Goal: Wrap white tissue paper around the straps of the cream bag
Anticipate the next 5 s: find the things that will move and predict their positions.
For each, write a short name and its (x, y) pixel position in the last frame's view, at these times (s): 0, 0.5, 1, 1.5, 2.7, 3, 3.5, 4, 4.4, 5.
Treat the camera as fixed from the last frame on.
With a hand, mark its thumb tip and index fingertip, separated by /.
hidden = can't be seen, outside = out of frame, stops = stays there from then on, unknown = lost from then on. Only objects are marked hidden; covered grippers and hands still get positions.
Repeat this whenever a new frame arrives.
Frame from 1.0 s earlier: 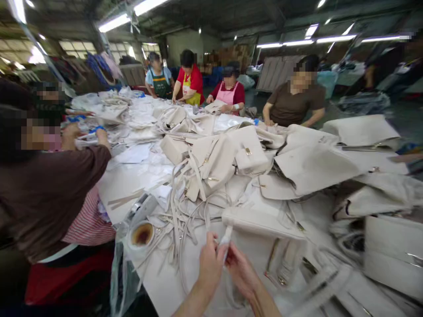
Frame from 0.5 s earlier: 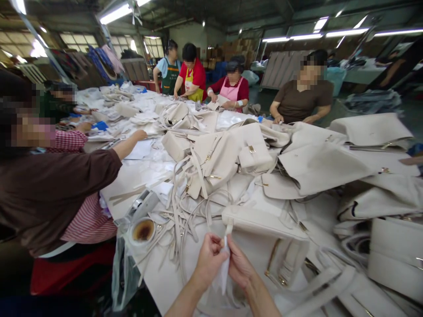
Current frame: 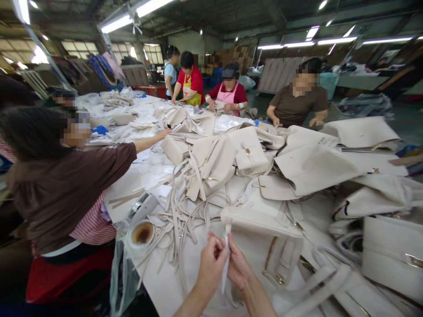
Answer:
white tissue paper: (225, 262) (224, 253) (226, 253) (225, 261) (222, 257) (222, 253) (223, 243) (224, 239) (226, 241) (228, 242)
left hand: (226, 250)/(222, 253) (225, 251)/(232, 253) (228, 256)/(215, 250) (224, 254)/(228, 256) (228, 258)/(226, 259) (229, 258)/(224, 257) (230, 257)/(221, 260) (228, 255)/(220, 257) (231, 261)/(222, 259) (230, 257)/(222, 260)
right hand: (226, 234)/(212, 235) (227, 231)/(213, 232) (219, 242)/(214, 239) (227, 261)/(223, 250) (226, 249)/(223, 258) (223, 248)/(220, 254) (244, 266)/(240, 263) outside outside outside

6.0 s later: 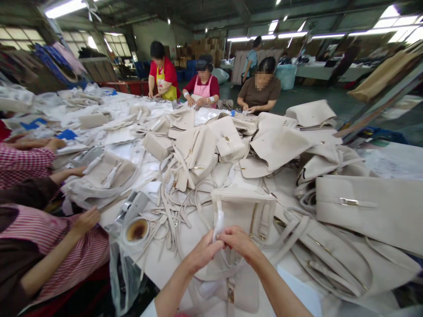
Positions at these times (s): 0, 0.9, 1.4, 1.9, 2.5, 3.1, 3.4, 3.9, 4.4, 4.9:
white tissue paper: (218, 226) (216, 231) (210, 230) (211, 231) (211, 230) (213, 230) (213, 229) (216, 236) stops
left hand: (224, 244)/(224, 240) (217, 235)/(219, 242) (211, 234)/(212, 241) (212, 236)/(199, 224) (208, 237)/(194, 231) (210, 242)/(197, 226) (211, 244)/(196, 225) (206, 240)/(207, 236) (207, 238)/(206, 241) (197, 244)/(198, 232)
right hand: (219, 238)/(222, 247) (218, 245)/(220, 240) (210, 243)/(215, 240) (211, 243)/(209, 248) (208, 239)/(200, 242) (214, 241)/(212, 242) (210, 239)/(204, 244) (215, 242)/(212, 242) stops

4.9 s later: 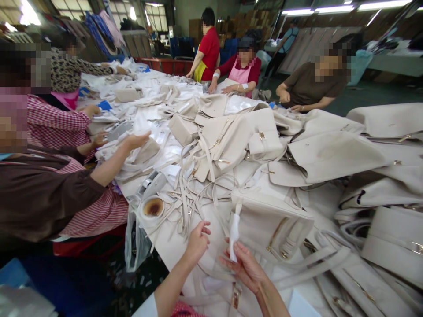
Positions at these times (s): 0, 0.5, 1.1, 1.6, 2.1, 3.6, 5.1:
white tissue paper: (234, 236) (234, 236) (238, 236) (240, 236) (231, 235) (229, 234) (226, 232)
left hand: (210, 238)/(212, 226) (218, 238)/(218, 240) (220, 235)/(220, 239) (217, 238)/(221, 246) (213, 238)/(212, 242) (221, 233)/(225, 246) (229, 234)/(233, 244)
right hand: (233, 246)/(229, 240) (233, 246)/(227, 239) (239, 247)/(231, 237) (241, 248)/(231, 231) (230, 245)/(226, 237) (229, 244)/(235, 239) (229, 221)/(225, 226)

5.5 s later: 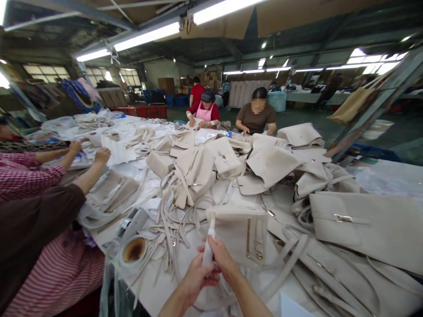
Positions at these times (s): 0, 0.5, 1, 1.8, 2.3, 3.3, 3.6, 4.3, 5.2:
white tissue paper: hidden hidden hidden outside outside outside outside (257, 246) (263, 254)
left hand: (217, 261)/(216, 260) (202, 262)/(200, 269) (242, 240)/(244, 248) (264, 246)/(259, 253) (269, 249)/(260, 254) (267, 249)/(261, 255) (266, 251)/(262, 256) (265, 267)/(257, 259) (266, 246)/(265, 246)
right hand: (208, 232)/(203, 244) (262, 242)/(263, 247) (247, 242)/(248, 256) outside outside unknown

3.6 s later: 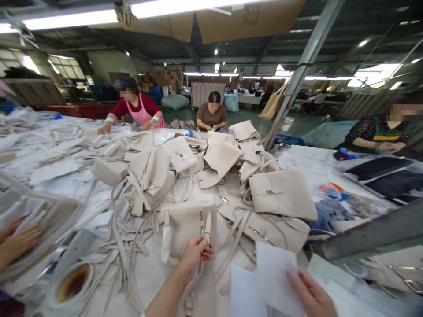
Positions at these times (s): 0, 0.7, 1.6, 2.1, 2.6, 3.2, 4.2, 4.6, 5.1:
white tissue paper: (278, 278) (206, 235) (210, 240) (209, 239) (205, 239) (206, 236) (203, 230) (202, 241) (201, 239)
left hand: (211, 237)/(210, 242) (212, 252)/(207, 246) (214, 232)/(214, 233) (215, 232)/(214, 235) (210, 229)/(211, 233) (211, 230)/(211, 234) (199, 237)/(207, 231) (204, 229)/(203, 233) (207, 230)/(205, 234)
right hand: (276, 271)/(275, 266) (208, 232)/(205, 233) (221, 232)/(210, 233) (214, 232)/(210, 228) (206, 234)/(209, 226) (207, 239)/(210, 232) (206, 225)/(208, 237) (207, 225)/(210, 235) (260, 259)/(254, 265)

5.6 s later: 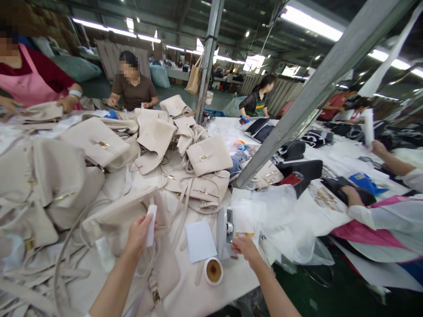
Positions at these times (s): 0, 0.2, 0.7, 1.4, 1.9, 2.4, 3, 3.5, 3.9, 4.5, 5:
white tissue paper: (151, 225) (151, 224) (151, 224) (151, 220) (152, 231) (152, 229) (151, 238) (146, 242) (154, 227) (153, 230) (151, 230)
piece of clear tape: hidden (234, 246) (193, 245) (154, 215) hidden hidden hidden hidden hidden hidden hidden
left hand: (153, 215)/(154, 218) (154, 214)/(153, 217) (154, 214)/(154, 220) (151, 222)/(153, 211) (151, 214)/(152, 213) (152, 218)/(153, 213) (147, 224)/(150, 220) (143, 223)/(147, 225) (149, 226)/(156, 231) (150, 229)/(159, 233) (150, 230)/(158, 233)
right hand: (233, 239)/(234, 246) (236, 246)/(239, 255) (195, 250)/(201, 258) (152, 214)/(159, 220) (151, 216)/(156, 220) (151, 219)/(155, 223) (147, 223)/(145, 227) unknown

